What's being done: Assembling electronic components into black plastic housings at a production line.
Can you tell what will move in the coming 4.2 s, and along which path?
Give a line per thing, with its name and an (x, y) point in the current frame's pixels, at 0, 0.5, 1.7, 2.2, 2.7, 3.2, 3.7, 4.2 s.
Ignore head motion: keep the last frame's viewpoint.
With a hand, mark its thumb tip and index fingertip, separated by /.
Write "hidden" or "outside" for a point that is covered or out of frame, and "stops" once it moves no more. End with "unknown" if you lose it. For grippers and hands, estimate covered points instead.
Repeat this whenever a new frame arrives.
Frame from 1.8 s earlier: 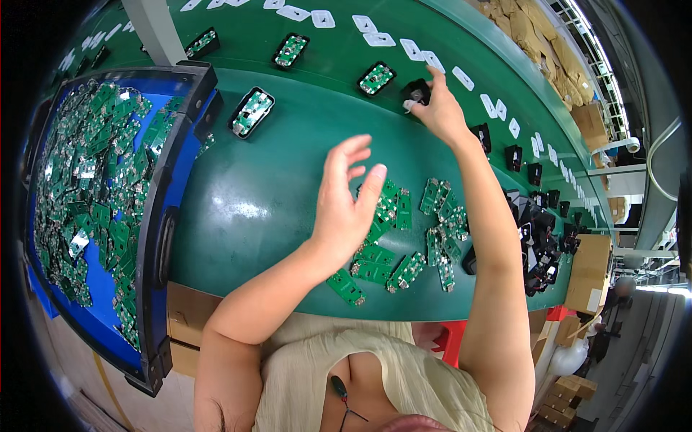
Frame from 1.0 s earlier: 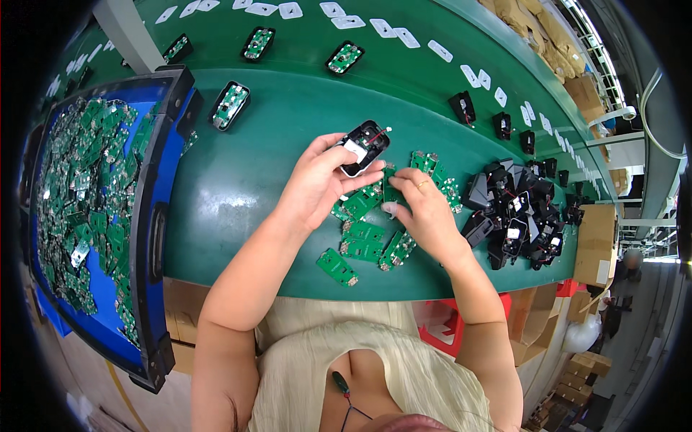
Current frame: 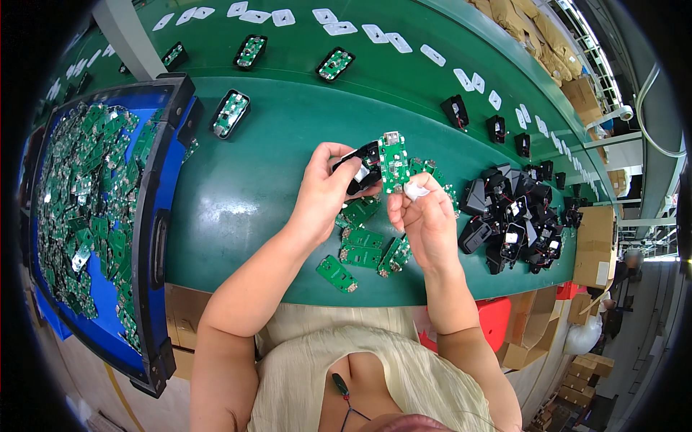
black plastic housing: (360, 167) (359, 174) (360, 186) (362, 181) (367, 184) (369, 188) (371, 187) (380, 179)
green circuit board: (395, 162) (379, 174) (383, 186) (383, 177) (383, 178) (383, 178) (385, 179) (392, 176)
left hand: (355, 155)/(354, 153) (375, 162)/(369, 152) (384, 180)/(379, 173) (376, 177)/(381, 148) (374, 180)/(384, 151) (375, 182)/(388, 152) (377, 182)/(388, 152) (384, 185)/(382, 158)
right hand: (415, 185)/(410, 188) (399, 189)/(395, 188) (394, 188)/(400, 178) (399, 191)/(405, 181) (395, 194)/(399, 180) (394, 193)/(398, 179) (391, 193)/(395, 179) (391, 182)/(398, 155)

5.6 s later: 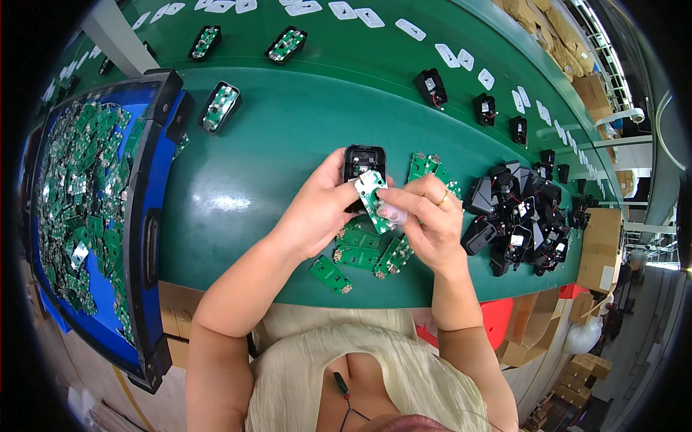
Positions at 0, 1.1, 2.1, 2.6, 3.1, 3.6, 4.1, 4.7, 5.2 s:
black plastic housing: (364, 171) (388, 183) (373, 180) (378, 182) (380, 184) (367, 172) (435, 84) (430, 81) (418, 73)
green circuit board: (375, 201) (393, 184) (377, 181) (378, 181) (380, 183) (367, 169) (435, 86) (430, 81) (418, 72)
black plastic housing: (430, 87) (430, 87) (430, 87) (430, 87) (430, 87) (430, 87) (430, 87) (399, 61) (331, 160)
left hand: (370, 175)/(376, 154) (382, 183)/(384, 152) (380, 176)/(375, 144) (382, 178)/(381, 137) (373, 178)/(375, 144) (371, 172)/(370, 133) (383, 174)/(356, 121) (373, 165)/(354, 126) (354, 134)/(356, 124)
right hand: (385, 210)/(384, 191) (390, 190)/(396, 184) (373, 196)/(376, 152) (378, 197)/(386, 145) (378, 196)/(388, 146) (378, 184)/(380, 147) (450, 78)/(432, 69) (413, 59)/(425, 56) (379, 178)/(375, 164)

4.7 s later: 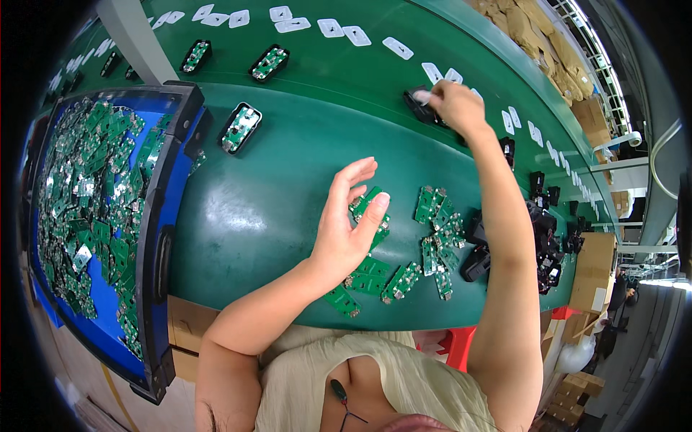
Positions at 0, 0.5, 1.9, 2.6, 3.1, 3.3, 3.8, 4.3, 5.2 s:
black plastic housing: (422, 105) (370, 194) (364, 189) (403, 232) (375, 201) (375, 200) (376, 202) (400, 236) (381, 207)
green circuit board: hidden hidden (375, 210) (415, 184) (439, 190) (435, 193) (424, 201) (417, 185) (430, 211)
left hand: (388, 198)/(372, 159) (372, 168)/(372, 156) (357, 166)/(361, 160) (400, 208)/(408, 200) (372, 177)/(374, 172) (371, 175)/(374, 170) (373, 179)/(376, 173) (398, 223)/(405, 212) (379, 186)/(381, 185)
right hand: (425, 90)/(436, 87) (392, 209)/(390, 197) (384, 219)/(389, 204) (411, 195)/(410, 175) (448, 187)/(440, 174) (444, 195)/(437, 176) (434, 201)/(432, 187) (428, 195)/(429, 182) (435, 219)/(426, 210)

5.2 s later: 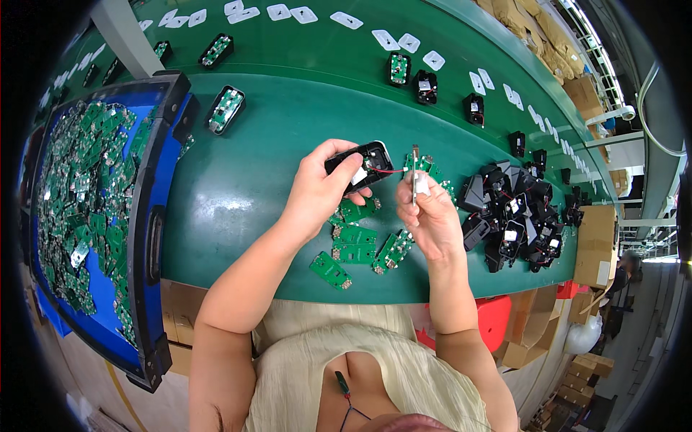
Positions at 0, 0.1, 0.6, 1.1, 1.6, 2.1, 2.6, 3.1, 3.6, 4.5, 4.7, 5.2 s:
black plastic housing: (360, 166) (359, 165) (359, 166) (358, 166) (361, 176) (361, 172) (361, 171) (363, 174) (355, 181) (363, 175) stops
green circuit board: (415, 175) (412, 174) (397, 171) (380, 174) (379, 180) (376, 175) (375, 174) (379, 182) (375, 181) (378, 171) stops
left hand: (360, 153)/(364, 153) (361, 153)/(365, 152) (360, 152)/(364, 152) (356, 150)/(362, 149) (374, 171)/(370, 157) (374, 172)/(378, 164) (380, 179)/(382, 171) (379, 182)/(381, 175) (376, 178)/(375, 173) (371, 178)/(375, 142) stops
right hand: (420, 183)/(412, 175) (417, 182)/(409, 175) (407, 176)/(401, 168) (399, 180)/(397, 169) (398, 178)/(402, 165) (397, 178)/(401, 170) (397, 185)/(399, 174) (395, 190)/(396, 184) (390, 187)/(395, 177) (392, 185)/(396, 172) (392, 185)/(395, 172) (385, 186)/(392, 169)

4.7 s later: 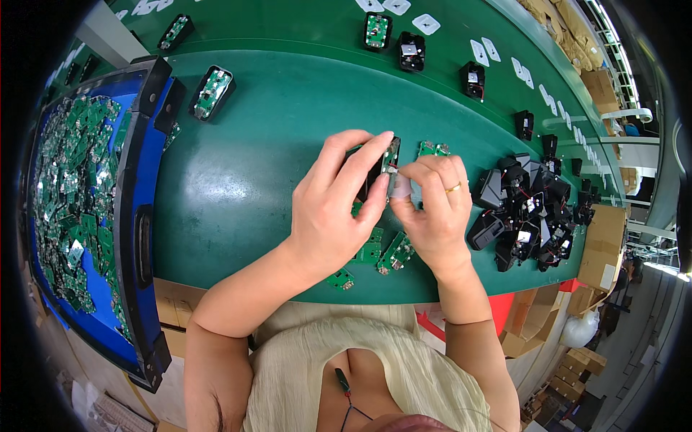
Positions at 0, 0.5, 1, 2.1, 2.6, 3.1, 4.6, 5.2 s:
black plastic housing: (372, 171) (372, 169) (377, 166) (376, 179) (380, 177) (379, 170) (390, 171) (379, 151)
green circuit board: (389, 164) (389, 164) (393, 166) (398, 177) (388, 198) (387, 200) (389, 170) (379, 153)
left hand: (380, 175)/(388, 135) (376, 170)/(384, 131) (379, 169)/(382, 130) (382, 164)/(388, 151) (389, 166)/(396, 152) (385, 174)/(394, 150) (382, 164)/(381, 140) (386, 167)/(372, 118)
right hand: (402, 178)/(408, 166) (395, 180)/(404, 163) (401, 163)/(402, 141) (422, 181)/(440, 153) (415, 190)/(428, 162) (402, 198)/(398, 188) (384, 182)/(392, 139) (390, 155)/(391, 119)

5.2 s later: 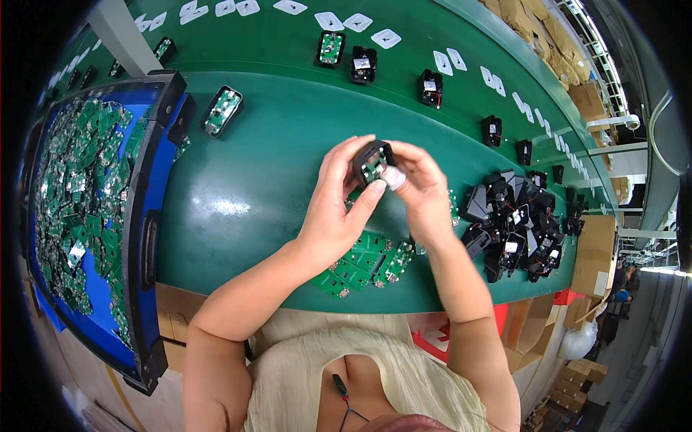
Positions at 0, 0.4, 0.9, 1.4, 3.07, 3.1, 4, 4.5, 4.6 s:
black plastic housing: (374, 165) (398, 80) (389, 79) (369, 77) stops
green circuit board: (374, 167) (397, 81) (389, 79) (369, 75) stops
black plastic housing: (363, 65) (363, 65) (376, 66) (330, 136) (338, 150) (339, 150) (350, 163) (345, 169) (346, 170)
green circuit board: hidden (358, 183) (358, 183) (358, 183) (377, 166) (377, 165) (371, 172) stops
left hand: (379, 183)/(367, 140) (375, 176)/(350, 126) (358, 157)/(339, 114) (331, 136)/(327, 118) (339, 137)/(341, 135) (340, 137)/(341, 135) (364, 160)/(362, 145) (369, 168)/(375, 161) (372, 169)/(375, 160)
right hand: (383, 173)/(384, 140) (415, 74)/(389, 67) (375, 56)/(374, 51) (387, 166)/(370, 149) (393, 179)/(409, 164) (394, 178)/(410, 162) (386, 171)/(389, 161) (396, 177)/(394, 165) (395, 176)/(394, 165)

